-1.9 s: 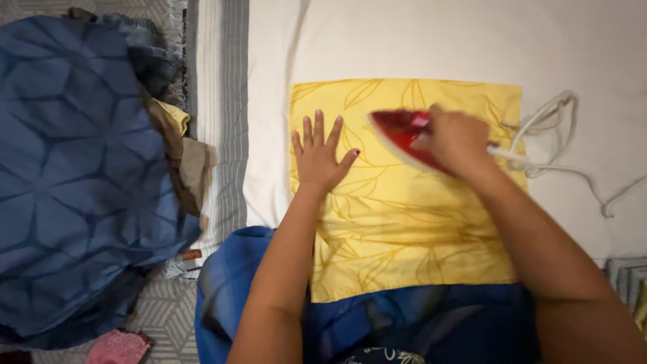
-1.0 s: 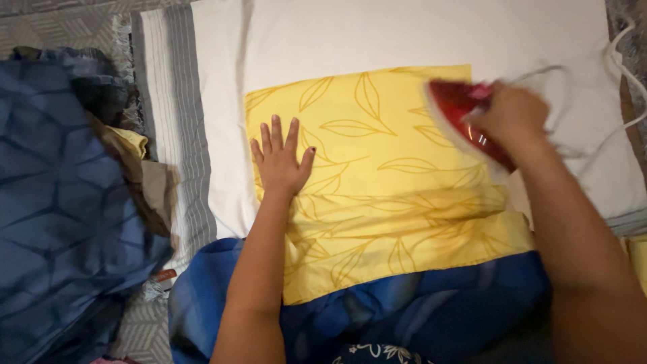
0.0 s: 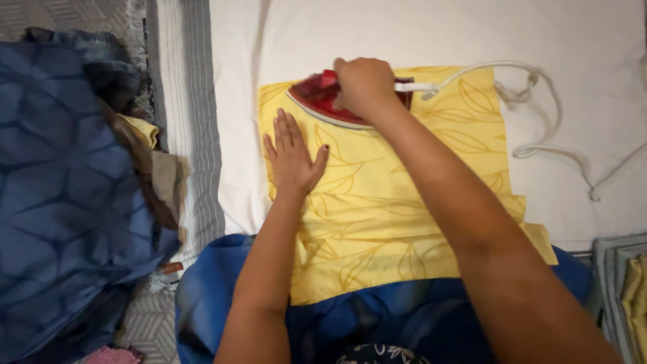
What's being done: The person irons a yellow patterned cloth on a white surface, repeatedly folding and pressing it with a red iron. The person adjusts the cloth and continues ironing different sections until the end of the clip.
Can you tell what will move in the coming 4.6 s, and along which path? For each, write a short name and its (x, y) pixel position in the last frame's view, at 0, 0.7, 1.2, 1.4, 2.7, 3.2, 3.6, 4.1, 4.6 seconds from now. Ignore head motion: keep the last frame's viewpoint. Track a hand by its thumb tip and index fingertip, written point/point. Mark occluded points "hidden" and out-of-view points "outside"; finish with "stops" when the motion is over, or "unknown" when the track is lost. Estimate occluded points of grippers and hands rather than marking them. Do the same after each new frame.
red clothes iron with white cord: (351, 99) (489, 127) (571, 128) (575, 132) stops
yellow leaf-patterned cloth: (394, 184) (394, 184) (394, 184) (390, 177) (384, 136) (401, 70) (484, 2) (424, 184) outside
left hand: (326, 145)/(287, 113) (322, 148)/(296, 115) (376, 208)/(352, 185) (390, 283)/(378, 249) (292, 83)/(288, 73) (278, 18)/(257, 14) outside (208, 93)/(209, 89) outside
right hand: (343, 105)/(349, 80) (484, 133)/(506, 106) (558, 134)/(615, 95) (503, 183)/(522, 163) (476, 67)/(476, 57) (541, 19)/(551, 11) unknown

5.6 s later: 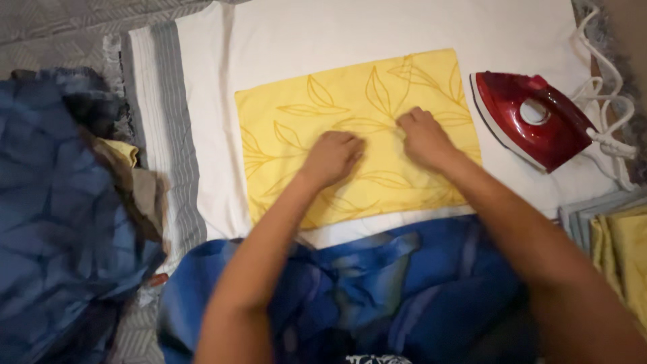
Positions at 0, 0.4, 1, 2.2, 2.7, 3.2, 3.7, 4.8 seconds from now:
red clothes iron with white cord: (532, 118) (532, 118) (532, 118) (451, 194) (428, 171) (450, 134) (472, 96) (379, 152)
left hand: (366, 154)/(364, 142) (368, 110)/(344, 77) (346, 101)/(324, 77) (377, 183)/(359, 155) (386, 186)/(355, 152) (388, 191)/(364, 155) (389, 190)/(365, 155) (288, 198)/(255, 166)
right hand: (407, 134)/(402, 124) (402, 85)/(407, 58) (368, 149)/(378, 112) (440, 209)/(449, 183) (417, 181)/(433, 155) unknown

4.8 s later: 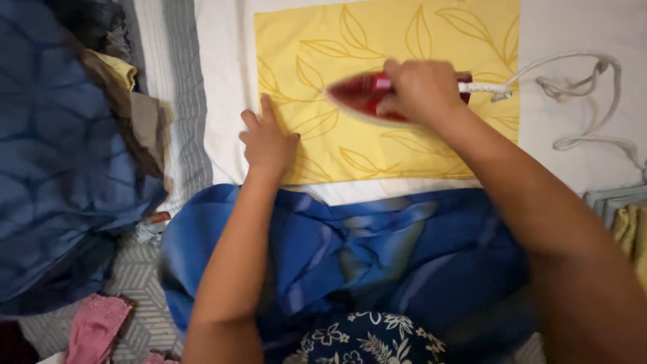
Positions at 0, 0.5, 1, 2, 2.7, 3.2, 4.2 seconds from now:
red clothes iron with white cord: (401, 96) (392, 143) (369, 117) (322, 63) (360, 113) (393, 60) (587, 52)
left hand: (296, 137)/(263, 99) (287, 133)/(266, 120) (286, 135)/(268, 124) (267, 105)/(264, 106) (296, 94)/(290, 75) (349, 126)/(316, 92) (354, 155)/(324, 93)
right hand: (382, 114)/(396, 84) (378, 161)/(382, 135) unknown

